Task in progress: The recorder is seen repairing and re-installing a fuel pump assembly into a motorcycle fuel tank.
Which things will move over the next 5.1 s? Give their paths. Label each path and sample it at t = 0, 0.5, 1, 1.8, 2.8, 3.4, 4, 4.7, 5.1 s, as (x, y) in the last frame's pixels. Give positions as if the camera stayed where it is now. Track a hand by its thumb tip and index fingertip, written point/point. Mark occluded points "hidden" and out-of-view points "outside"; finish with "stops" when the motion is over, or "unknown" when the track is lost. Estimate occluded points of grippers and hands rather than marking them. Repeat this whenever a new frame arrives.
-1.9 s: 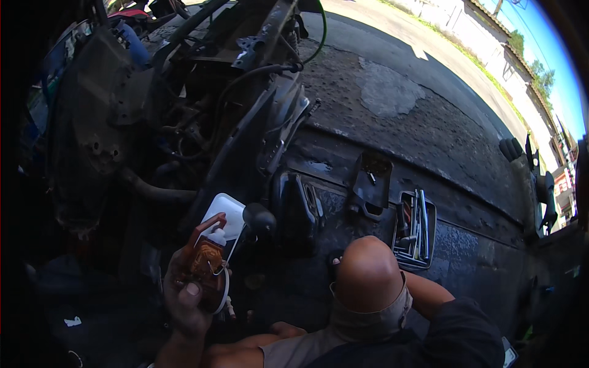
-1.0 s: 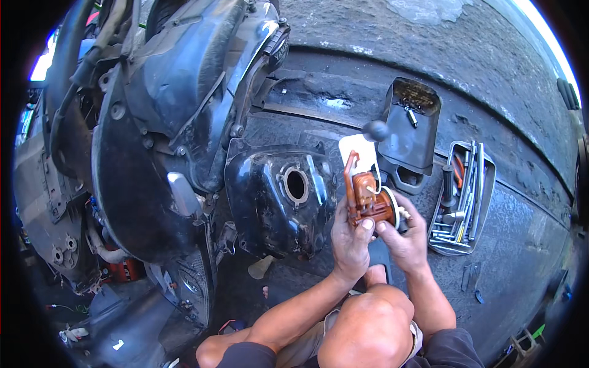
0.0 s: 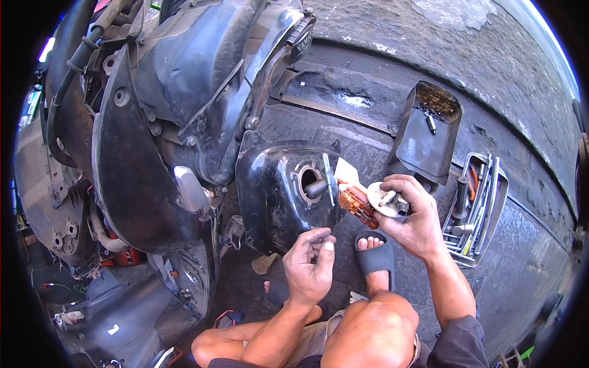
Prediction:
orange and white fuel pump assembly: (366, 201) (345, 189) (337, 158) (334, 173) (320, 178) (321, 176) (324, 185) stops
left hand: (327, 242)/(325, 230) (297, 232)/(296, 223) (284, 227)/(283, 217) (287, 223)/(285, 214) (284, 222)/(283, 213) unknown
right hand: (382, 216)/(385, 186) (347, 193)/(361, 165) (337, 130)/(339, 134) (347, 150)/(339, 133) (328, 175)/(327, 153) (335, 165)/(343, 178) (331, 202)/(344, 168) (324, 208)/(333, 171) (316, 203)/(332, 180)

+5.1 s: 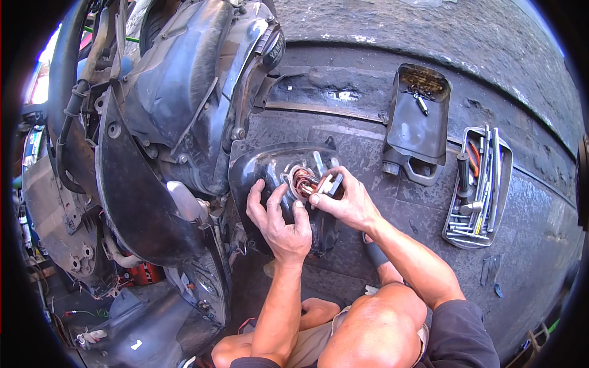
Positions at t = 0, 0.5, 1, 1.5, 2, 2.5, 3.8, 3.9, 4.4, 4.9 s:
left hand: (297, 204)/(283, 186) (292, 203)/(278, 186) (293, 202)/(278, 185) (298, 202)/(281, 185) (302, 235)/(282, 219) (223, 287)/(191, 272) (238, 291)/(238, 281) (236, 293)/(237, 282) stops
right hand: (310, 200)/(327, 176) (303, 210)/(337, 157) (300, 199)/(326, 143) (317, 198)/(307, 157) (343, 181)/(342, 147) (386, 194)/(385, 182) (216, 275)/(217, 272) (215, 274)/(217, 271) (214, 271)/(214, 266) (224, 297)/(219, 291)

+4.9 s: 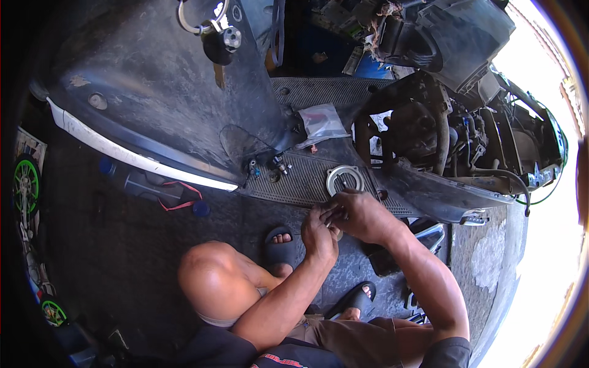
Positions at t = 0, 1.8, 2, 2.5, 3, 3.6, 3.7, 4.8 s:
metal retaining ring: (345, 182) (432, 277) (432, 259) (426, 249) (427, 250) (427, 249) (427, 249) (433, 252)
left hand: (316, 205)/(330, 204) (432, 272)/(423, 271) (438, 251)/(432, 247) (435, 237)/(434, 232) (420, 250)/(433, 239) (429, 240)/(432, 235) (430, 239)/(433, 235) (382, 242)/(376, 245)
right hand: (340, 210)/(339, 200) (404, 288)/(430, 271) (418, 265)/(425, 259) (416, 256)/(417, 253) (407, 264)/(408, 259) (409, 258)/(412, 253) (409, 257)/(413, 253) (423, 286)/(424, 280)

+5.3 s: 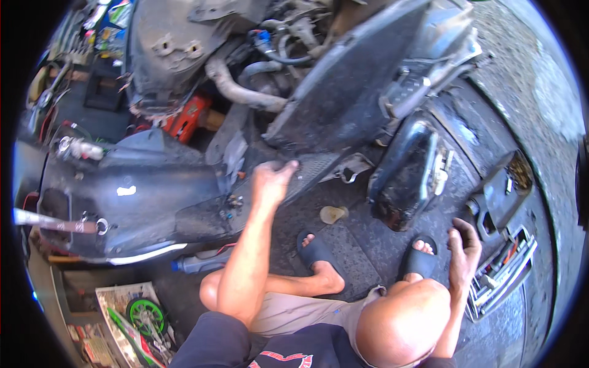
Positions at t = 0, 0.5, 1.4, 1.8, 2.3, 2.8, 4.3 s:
L-shaped hex key: hidden (396, 207) (453, 228) (454, 226) (447, 223) (443, 205) hidden
small metal bolt: hidden hidden hidden (440, 213) (440, 210) (433, 195) hidden
left hand: (294, 165)/(284, 172) (397, 226)/(392, 225) (436, 221)/(444, 231) (438, 211)/(446, 215) (436, 212)/(446, 212) (433, 205)/(443, 206) (432, 186)/(436, 177)
right hand: (452, 232)/(454, 222) (418, 229)/(415, 208) (447, 235)/(449, 224) (456, 236)/(458, 230) (451, 235)/(453, 231) (449, 212)/(450, 208) (447, 191)/(450, 185)

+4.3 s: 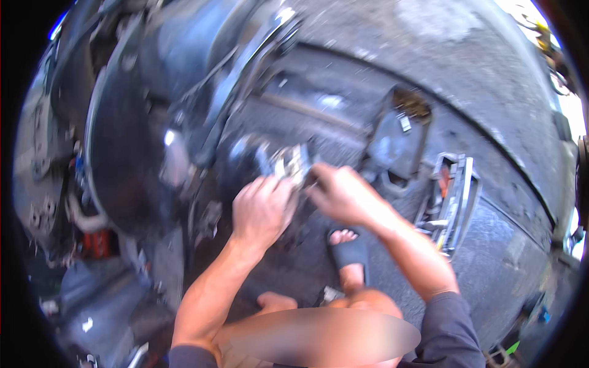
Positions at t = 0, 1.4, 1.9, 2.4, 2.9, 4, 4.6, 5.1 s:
L-shaped hex key: hidden (314, 178) (324, 185) (320, 178) (330, 195) (318, 209) (331, 176) (316, 161)
small metal bolt: hidden hidden hidden (248, 197) (266, 202) (287, 206) (297, 178) (289, 162)
left hand: (291, 196)/(288, 187) (291, 192)/(285, 192) (297, 191)/(294, 185) (234, 184)/(242, 170) (255, 192)/(267, 184) (275, 195)/(291, 192) (284, 188)/(287, 182) (268, 195)/(254, 177)
right hand: (311, 190)/(314, 180) (299, 181)/(298, 181) (311, 187)/(308, 186) (308, 177)/(308, 185) (322, 193)/(317, 195) (309, 213)/(306, 204) (332, 174)/(322, 171) (308, 160)/(304, 157)

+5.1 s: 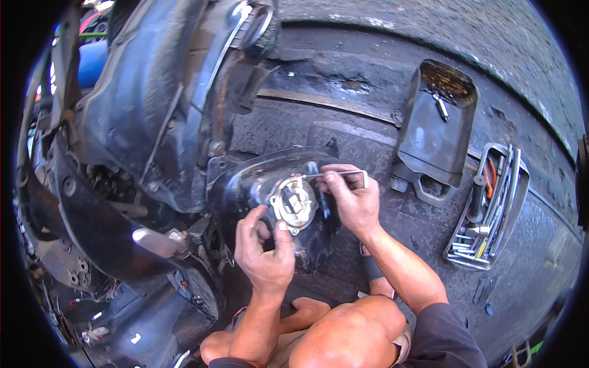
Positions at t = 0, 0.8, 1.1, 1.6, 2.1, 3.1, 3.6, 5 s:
L-shaped hex key: (338, 173) (331, 168) (324, 169) (328, 164) (323, 170) (318, 207) (313, 217) (318, 189)
small metal bolt: hidden hidden hidden (243, 233) (248, 231) (266, 224) (275, 227) hidden
left hand: (280, 226)/(261, 208) (273, 221)/(262, 203) (271, 218)/(262, 202) (240, 234)/(236, 207) (236, 225)/(250, 218) (254, 230)/(260, 219) (265, 231)/(270, 220) (291, 202)/(283, 193)
right hand: (328, 173)/(323, 169) (311, 173)/(309, 166) (308, 169)/(312, 166) (308, 169)/(307, 163) (303, 172)/(306, 168) (303, 214)/(297, 200) (299, 224)/(292, 212) (302, 196)/(302, 191)

